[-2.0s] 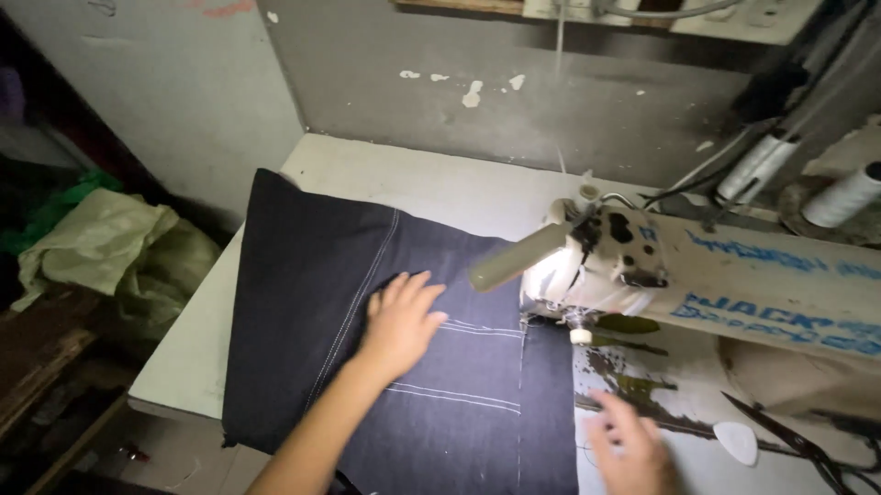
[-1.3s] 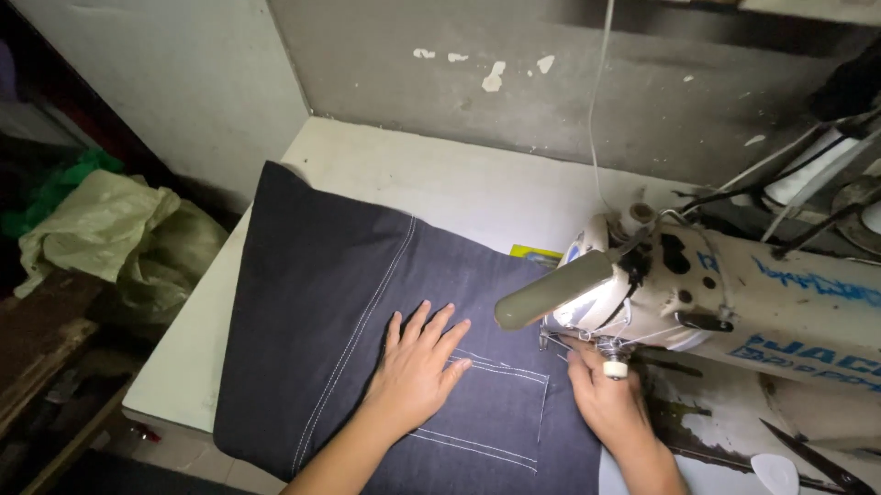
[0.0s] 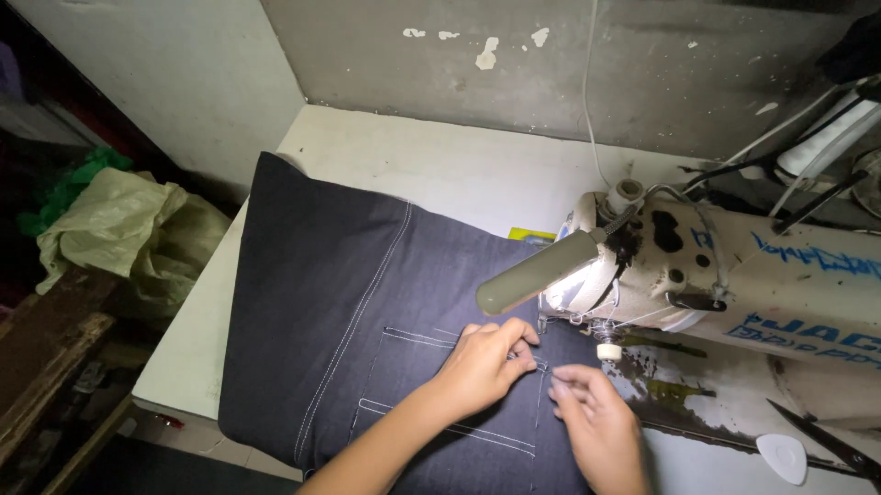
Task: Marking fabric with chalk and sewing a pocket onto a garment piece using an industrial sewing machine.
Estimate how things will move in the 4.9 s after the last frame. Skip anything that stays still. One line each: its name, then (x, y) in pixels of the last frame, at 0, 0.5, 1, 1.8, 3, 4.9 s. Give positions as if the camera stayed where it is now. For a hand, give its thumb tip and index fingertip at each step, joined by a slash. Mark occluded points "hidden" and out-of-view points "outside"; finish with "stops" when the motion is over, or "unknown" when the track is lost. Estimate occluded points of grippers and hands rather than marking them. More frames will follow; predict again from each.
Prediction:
chalk-marked denim patch pocket: (452, 424) (448, 424) (447, 425) (448, 423) (461, 399) (451, 398)
left hand: (532, 362)/(532, 346) (532, 359)/(530, 341) (529, 358)/(531, 330) (536, 361)/(531, 354) (477, 359)/(482, 325) (453, 363)/(459, 321)
right hand: (560, 391)/(558, 375) (531, 377)/(553, 356) (515, 453)/(531, 445) (530, 462)/(524, 443) (601, 371)/(593, 360) (523, 482)/(518, 459)

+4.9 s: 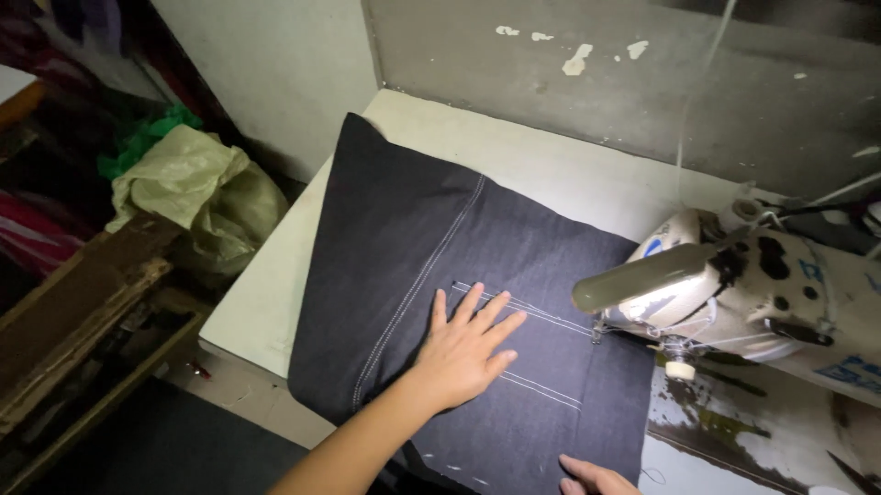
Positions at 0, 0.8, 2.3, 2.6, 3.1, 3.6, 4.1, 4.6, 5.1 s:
large dark denim garment panel: (447, 296) (455, 300) (451, 307) (449, 301) (475, 255) (467, 266) stops
chalk-marked denim patch pocket: (502, 388) (512, 389) (504, 390) (504, 384) (527, 316) (520, 316) (520, 315) (521, 316) (529, 314)
left hand: (514, 353)/(522, 314) (571, 429)/(593, 388) (572, 423)/(595, 394) (574, 410)/(589, 361) (589, 334)/(603, 296) (403, 314)/(408, 269) (335, 328)/(303, 294) (426, 332)/(444, 312) (515, 358)/(526, 322)
right hand: (564, 482)/(559, 459) outside/(586, 494) outside/(559, 493) (555, 494)/(561, 480) (579, 408)/(579, 401) (580, 407)/(577, 399) (577, 409)/(573, 400) (574, 416)/(570, 403) outside/(589, 489)

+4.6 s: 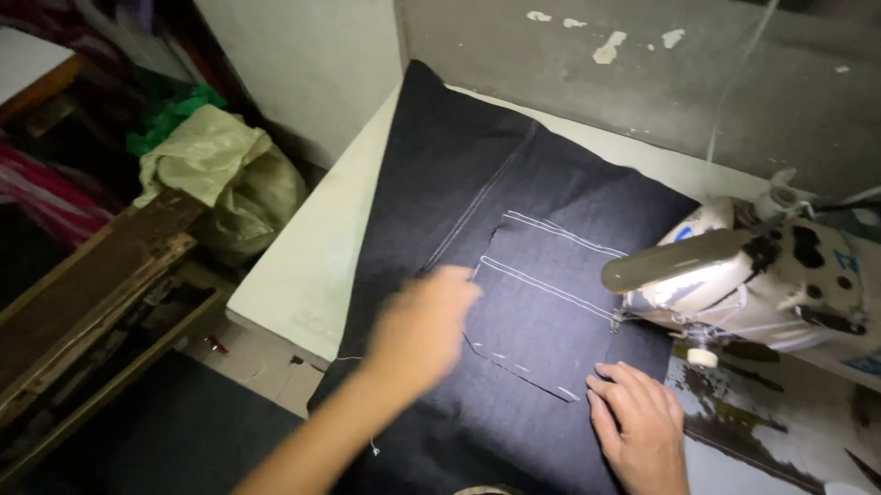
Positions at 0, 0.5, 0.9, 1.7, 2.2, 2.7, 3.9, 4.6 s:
large dark denim garment panel: (489, 254) (494, 253) (493, 252) (493, 252) (493, 252) (493, 252) (505, 244) (860, 440)
left hand: (451, 312)/(470, 294) (537, 342)/(549, 307) (561, 379)/(567, 372) (579, 394)/(571, 375) (569, 379)/(566, 383) (575, 383)/(595, 378) (571, 378)/(589, 368) (583, 377)/(614, 373)
right hand: (595, 401)/(591, 388) (621, 489)/(607, 471) (600, 388)/(595, 372) (606, 390)/(601, 369) (614, 391)/(600, 372) outside/(580, 490) (631, 408)/(608, 383) outside

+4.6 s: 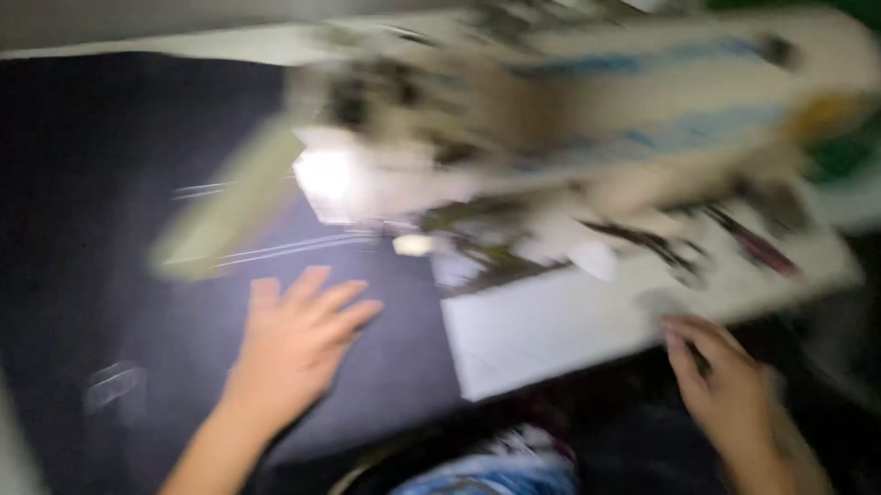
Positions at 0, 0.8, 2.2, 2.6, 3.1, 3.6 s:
denim piece with curved stitched edge: hidden hidden hidden (757, 424) (850, 425) (428, 357)
spare denim pocket with grey reverse: hidden (667, 490) (773, 453) (646, 471) hidden hidden
left hand: (348, 332)/(374, 306) (358, 334)/(375, 300) (555, 374)/(583, 344) (491, 349)/(511, 323) (566, 380)/(575, 376) (407, 387)/(419, 307)
right hand: (669, 340)/(659, 326) (740, 459)/(747, 432) (862, 435)/(852, 417) (783, 463)/(786, 467) outside (519, 418)/(502, 393)

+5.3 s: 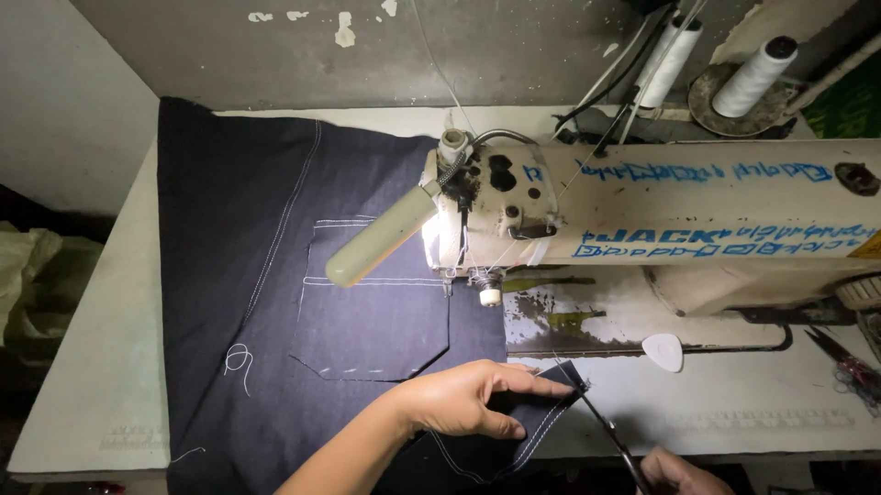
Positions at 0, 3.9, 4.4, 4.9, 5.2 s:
denim piece with curved stitched edge: (502, 433) (489, 404) (498, 409) (491, 407) (477, 412)
left hand: (522, 434)/(568, 391) (567, 461)/(566, 461) (565, 472)/(573, 474) (556, 482)/(563, 469) (399, 405)/(406, 406)

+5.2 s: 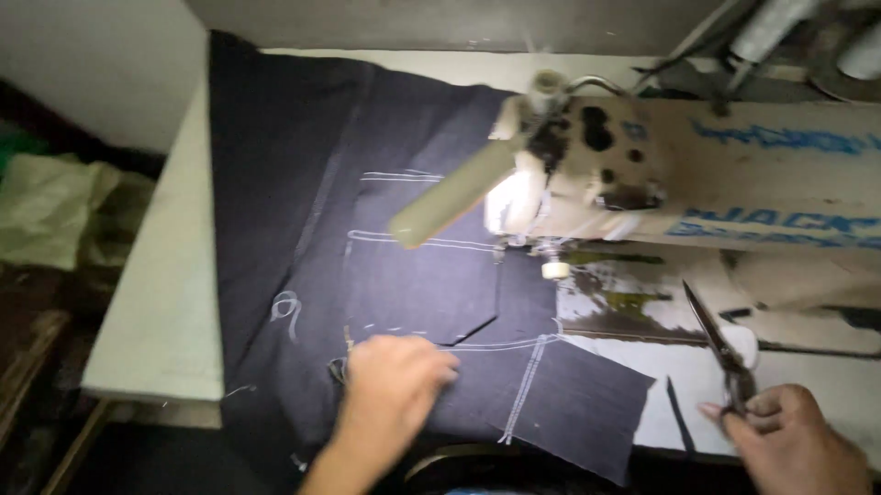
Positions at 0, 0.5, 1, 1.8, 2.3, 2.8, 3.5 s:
denim piece with curved stitched edge: (530, 392) (502, 401) (483, 415) (459, 430) (463, 427) (469, 433) (475, 441)
left hand: (447, 375)/(453, 376) (385, 374)/(394, 374) (471, 344)/(458, 326) (456, 316)/(452, 316) (451, 331)/(450, 341) (456, 340)/(460, 335) (463, 357)/(471, 347)
right hand: (704, 417)/(744, 430) (498, 377)/(492, 346) (524, 450)/(515, 422) (488, 450)/(471, 417) (493, 407)/(482, 370) unknown

